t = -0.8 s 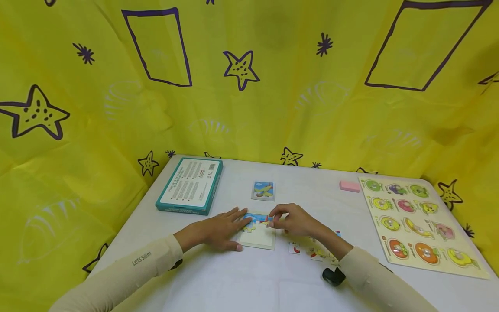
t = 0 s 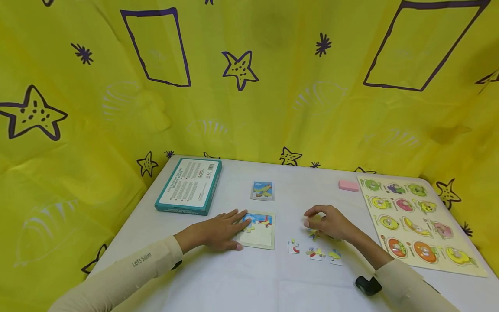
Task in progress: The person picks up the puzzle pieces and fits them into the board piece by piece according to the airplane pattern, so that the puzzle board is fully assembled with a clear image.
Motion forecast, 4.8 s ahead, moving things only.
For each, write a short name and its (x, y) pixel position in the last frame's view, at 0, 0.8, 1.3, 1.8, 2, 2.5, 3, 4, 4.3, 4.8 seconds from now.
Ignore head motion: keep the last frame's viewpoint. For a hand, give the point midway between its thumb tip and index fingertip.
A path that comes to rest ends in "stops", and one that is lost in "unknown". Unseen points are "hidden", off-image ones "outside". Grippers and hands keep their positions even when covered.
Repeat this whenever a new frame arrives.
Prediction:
blue and yellow jigsaw piece: (313, 232) (313, 232) (313, 231) (314, 231) (314, 232) (315, 231) (312, 229) (289, 228) (280, 226) (267, 228)
right hand: (308, 222) (319, 230) (318, 233) (316, 234) (316, 234) (317, 234) (314, 227) (292, 226) (282, 223) (270, 224)

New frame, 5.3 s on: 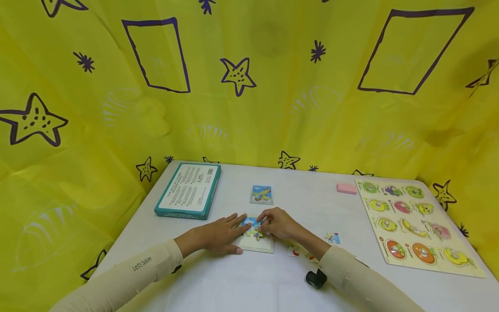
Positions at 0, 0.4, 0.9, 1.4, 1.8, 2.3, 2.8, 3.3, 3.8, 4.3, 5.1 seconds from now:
right hand: (261, 228) (259, 227) (262, 233) (263, 234) (261, 234) (265, 232) (287, 227) (315, 224) (334, 231) (337, 236) (340, 240)

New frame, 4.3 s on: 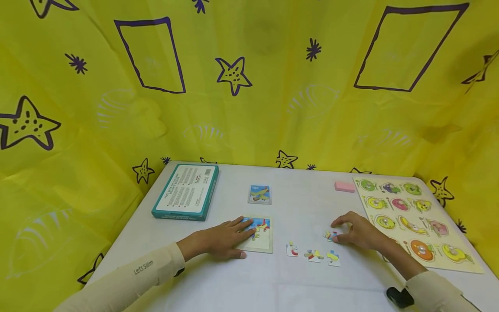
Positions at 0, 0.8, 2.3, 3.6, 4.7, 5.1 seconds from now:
blue jigsaw piece with red mark: (331, 235) (332, 235) (328, 238) (278, 235) (263, 231) (264, 231)
right hand: (336, 235) (338, 239) (335, 240) (283, 235) (267, 232) (268, 235)

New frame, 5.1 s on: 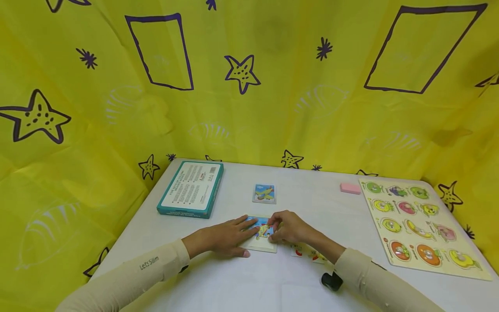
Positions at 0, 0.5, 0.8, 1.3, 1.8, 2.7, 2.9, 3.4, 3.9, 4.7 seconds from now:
right hand: (273, 234) (272, 235) (273, 234) (275, 233) (290, 233) (299, 251) stops

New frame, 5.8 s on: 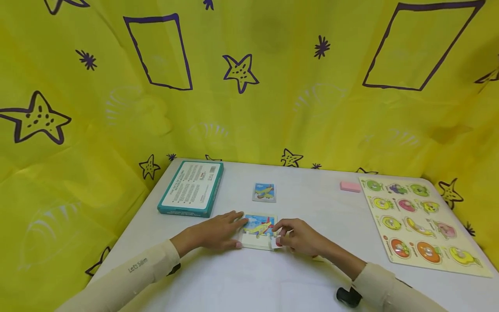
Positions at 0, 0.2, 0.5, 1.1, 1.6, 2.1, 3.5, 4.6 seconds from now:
white jigsaw piece with red curve: (275, 243) (269, 241) (261, 239) (250, 236) stops
right hand: (278, 238) (272, 237) (264, 235) (253, 234) (252, 236) (254, 239) (257, 239) (281, 235)

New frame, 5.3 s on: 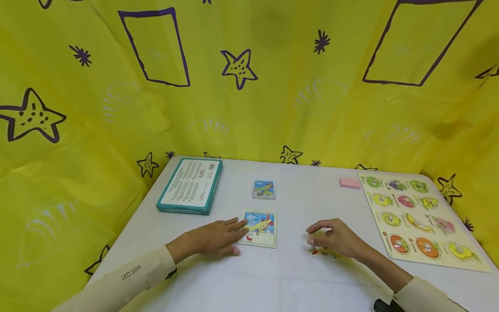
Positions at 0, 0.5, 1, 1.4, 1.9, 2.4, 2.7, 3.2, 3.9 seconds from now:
yellow, red and grey jigsaw piece: (317, 251) (315, 250) (316, 250) (316, 250) (316, 250) (305, 239) (295, 233) (278, 229) (262, 235)
right hand: (312, 239) (319, 250) (323, 253) (322, 254) (320, 253) (308, 244) (297, 236) (281, 230) (267, 239)

